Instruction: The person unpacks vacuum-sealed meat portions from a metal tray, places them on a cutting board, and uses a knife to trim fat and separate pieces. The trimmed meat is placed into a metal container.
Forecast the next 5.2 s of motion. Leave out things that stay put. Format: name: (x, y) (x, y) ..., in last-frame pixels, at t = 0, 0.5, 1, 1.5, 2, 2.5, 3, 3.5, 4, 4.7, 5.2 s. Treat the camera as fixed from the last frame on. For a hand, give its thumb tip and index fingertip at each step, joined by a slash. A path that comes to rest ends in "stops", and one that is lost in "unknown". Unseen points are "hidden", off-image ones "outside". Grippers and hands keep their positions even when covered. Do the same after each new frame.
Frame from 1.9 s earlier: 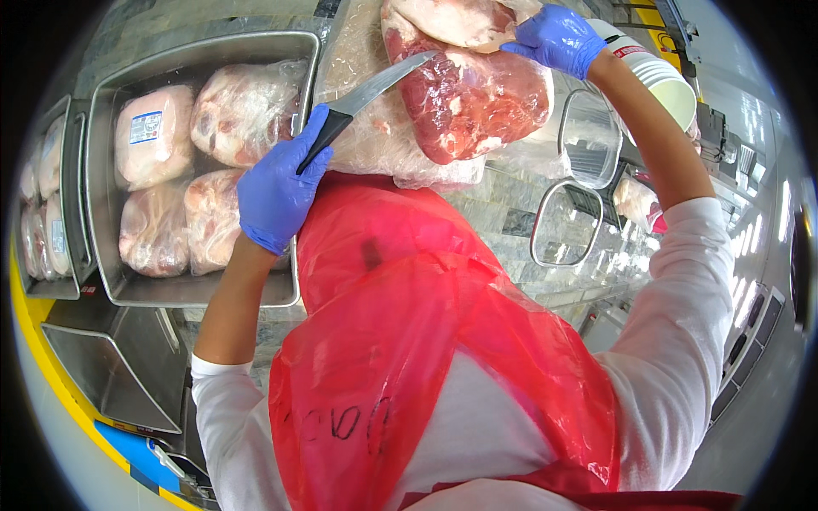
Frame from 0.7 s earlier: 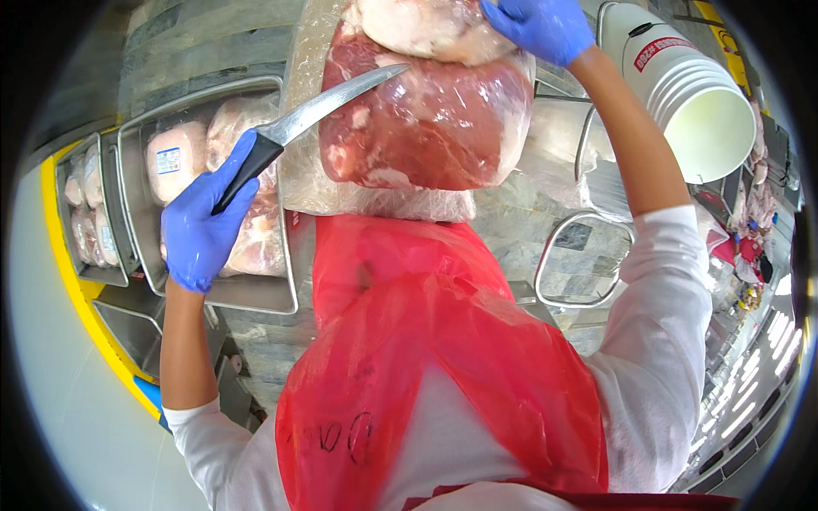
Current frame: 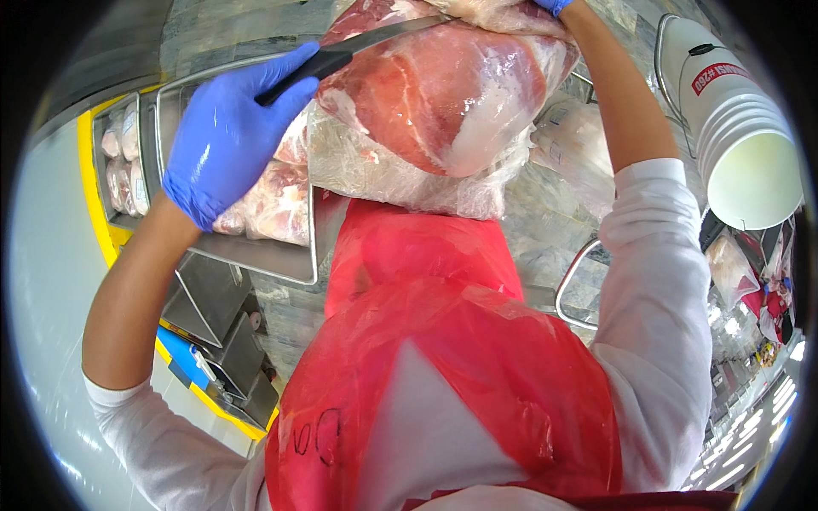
black-handled butcher knife: (345, 50) (358, 75) (287, 88) (331, 87) (370, 89) (363, 82) (356, 85) (355, 72) (379, 92) (374, 93) (395, 156)
large raw meat cut with fat flap: (442, 77) (443, 82) (448, 83) (447, 88) (433, 89) (439, 84) (450, 51) (434, 56) (427, 62) (432, 58) (446, 27)
left hand: (311, 89)/(310, 52) (332, 117)/(325, 82) (259, 120)/(267, 78) (346, 75)/(356, 28) (342, 139)/(339, 94) (338, 122)/(337, 87) (303, 126)/(316, 73) (289, 111)/(304, 57) (332, 141)/(339, 93) (329, 137)/(334, 97) (335, 191)/(362, 143)
right hand: outside outside outside outside outside outside (576, 7)/(576, 11) (565, 14)/(564, 20) (560, 19)/(561, 27) (577, 30)/(575, 35) (562, 57)/(560, 63)

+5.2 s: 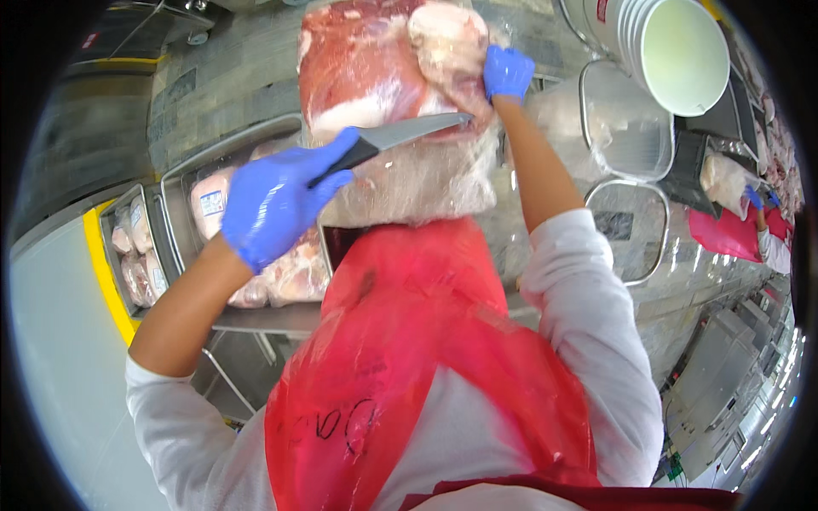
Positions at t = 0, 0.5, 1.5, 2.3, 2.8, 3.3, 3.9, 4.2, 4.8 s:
black-handled butcher knife: (381, 138) (350, 90) (362, 136) (379, 131) (367, 144) (347, 101) (349, 63) (363, 49) (359, 94)
large raw meat cut with fat flap: (394, 64) (392, 75) (390, 71) (389, 77) (387, 81) (400, 77) (406, 76) (404, 77) (394, 87)
left hand: (341, 180)/(353, 134) (312, 127)/(324, 86) (347, 179)/(341, 139) (366, 171)/(358, 139) (355, 190)/(340, 152) (335, 139)/(331, 102) (319, 82)/(326, 58) (331, 66)/(335, 47) (340, 142)/(336, 98)
right hand: (490, 52)/(490, 59) (490, 42)/(492, 47) (498, 36)/(500, 42) (494, 38)/(498, 44) (442, 33)/(456, 37) (502, 43)/(521, 61) (469, 47)/(508, 30) (469, 46)/(477, 26) (467, 24)/(469, 25)

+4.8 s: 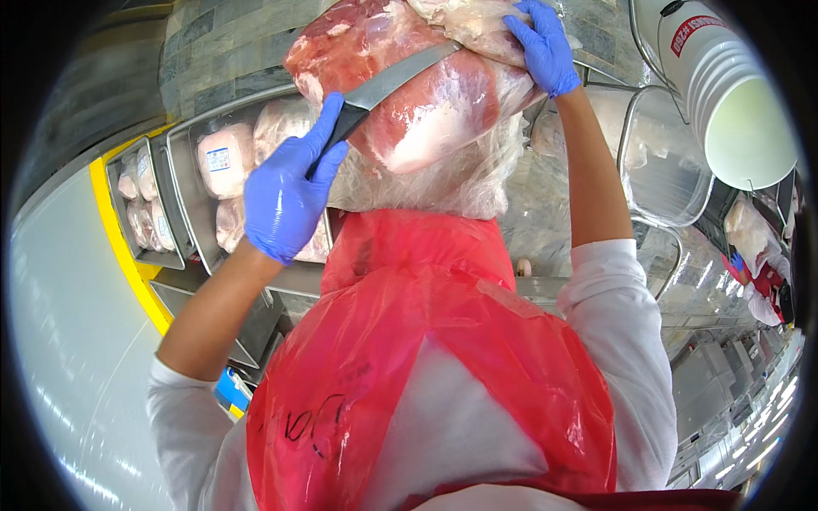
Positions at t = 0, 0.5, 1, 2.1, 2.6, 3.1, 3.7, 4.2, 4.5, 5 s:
black-handled butcher knife: (366, 97) (383, 115) (323, 124) (326, 71) (356, 113) (263, 102) (317, 78) (353, 65) (372, 87) (375, 92)
large raw meat cut with fat flap: (415, 74) (419, 82) (428, 66) (411, 76) (410, 97) (427, 84) (450, 91) (470, 83) (470, 92) (475, 87)
left hand: (341, 151)/(338, 101) (371, 165)/(356, 127) (317, 161)/(304, 119) (306, 109)/(308, 67) (344, 158)/(334, 112) (301, 99)/(300, 49) (304, 68)/(281, 77) (338, 104)/(328, 76) (361, 131)/(347, 105) (363, 134)/(347, 107)
right hand: (513, 16)/(515, 16) (519, 4)/outside outside (491, 43)/(513, 56) (500, 75)/(512, 107) (547, 18)/(551, 41) outside outside outside outside

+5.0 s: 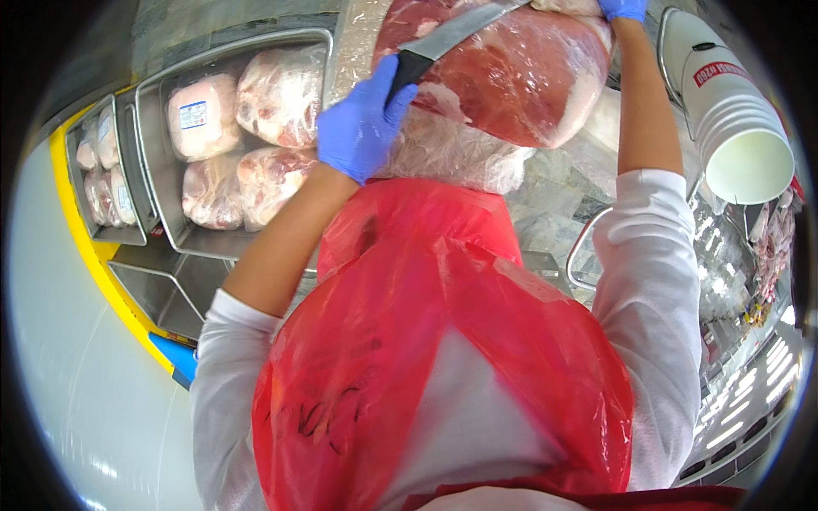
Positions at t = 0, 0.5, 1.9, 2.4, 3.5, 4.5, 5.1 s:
black-handled butcher knife: (429, 50) hidden (339, 60) (416, 33) hidden (431, 12) (444, 21)
large raw meat cut with fat flap: (496, 64) (476, 58) (487, 56) (487, 54) (488, 57) (500, 36) (504, 64)
left hand: (409, 91)/(390, 60) (433, 18)/(382, 28) (376, 66)/(342, 42) (421, 41)/(389, 23) (443, 4)/(383, 12) (398, 40)/(368, 27) (432, 44)/(394, 15)
right hand: outside outside (617, 4)/(616, 10) (616, 8)/(613, 11) (630, 20)/(627, 24) (635, 2)/(634, 6) (709, 92)/(707, 92)

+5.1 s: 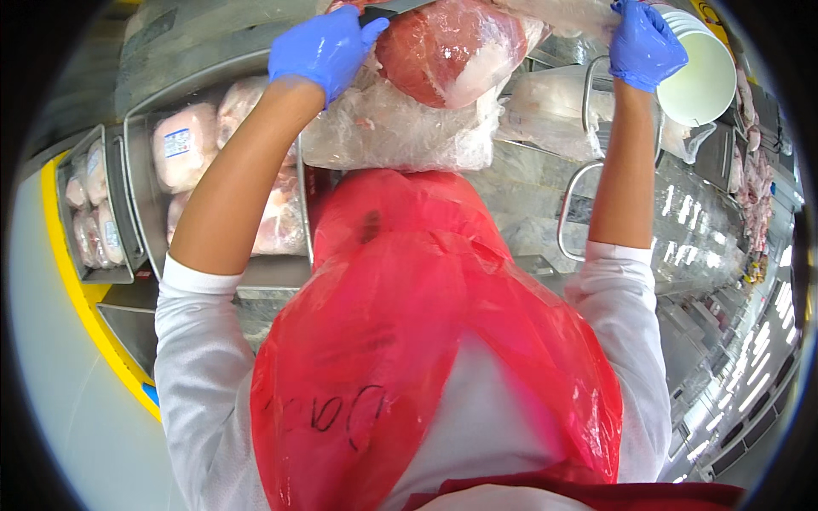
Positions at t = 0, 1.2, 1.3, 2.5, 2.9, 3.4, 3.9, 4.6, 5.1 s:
black-handled butcher knife: (390, 9) (379, 6) (373, 8) (412, 12) (391, 39) (395, 9) (386, 25) (384, 36) (404, 39)
large raw meat cut with fat flap: (447, 41) (429, 35) (430, 37) (429, 45) (409, 55) (409, 45) (433, 32) (429, 39) (435, 34)
left hand: (382, 24)/(350, 14) (354, 28)/(317, 19) (345, 29)/(309, 19) (378, 26)/(358, 5) (364, 56)/(349, 37) (366, 24)/(339, 8) (352, 46)/(333, 31) (357, 59)/(330, 43) (374, 61)/(352, 40)
right hand: (619, 7)/(618, 9) (521, 41)/(518, 29) (522, 46)/(517, 32) outside/(511, 12) outside (509, 0)/(512, 5) (517, 35)/(541, 33) (508, 53)/(509, 43) (498, 32)/(489, 20)

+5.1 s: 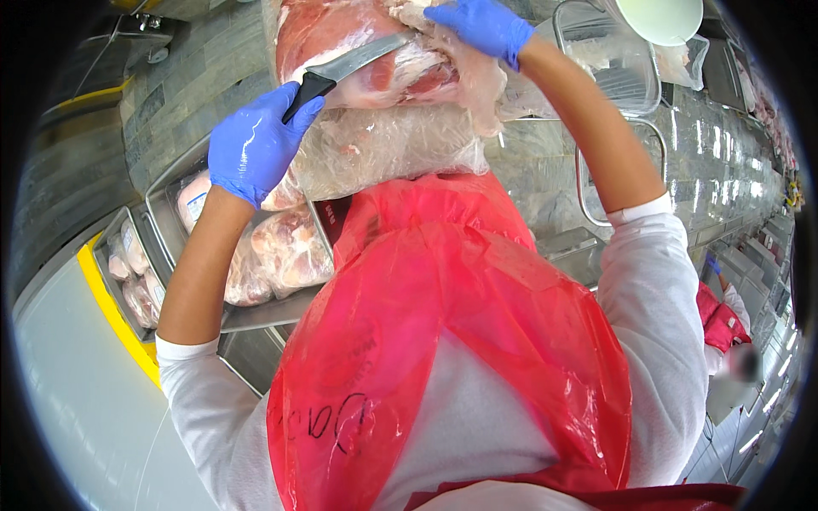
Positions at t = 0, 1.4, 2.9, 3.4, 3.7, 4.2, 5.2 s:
black-handled butcher knife: (335, 70) (419, 2) (370, 39) (392, 37) (379, 41) (357, 80) (310, 81)
large raw meat cut with fat flap: (377, 46) (357, 66) (353, 74) (346, 78) (345, 76) (349, 87) (347, 83)
left hand: (314, 103)/(292, 90) outside (322, 60)/(347, 23) (344, 52)/(361, 28) (334, 74)/(358, 39) (334, 135)/(345, 90) (286, 123)/(296, 85)
right hand: (434, 19)/(423, 11) outside/(417, 6) (445, 33)/(434, 28) (440, 37)/(427, 32) (442, 30)/(434, 29) (461, 33)/(468, 35) (410, 35)/(434, 24)

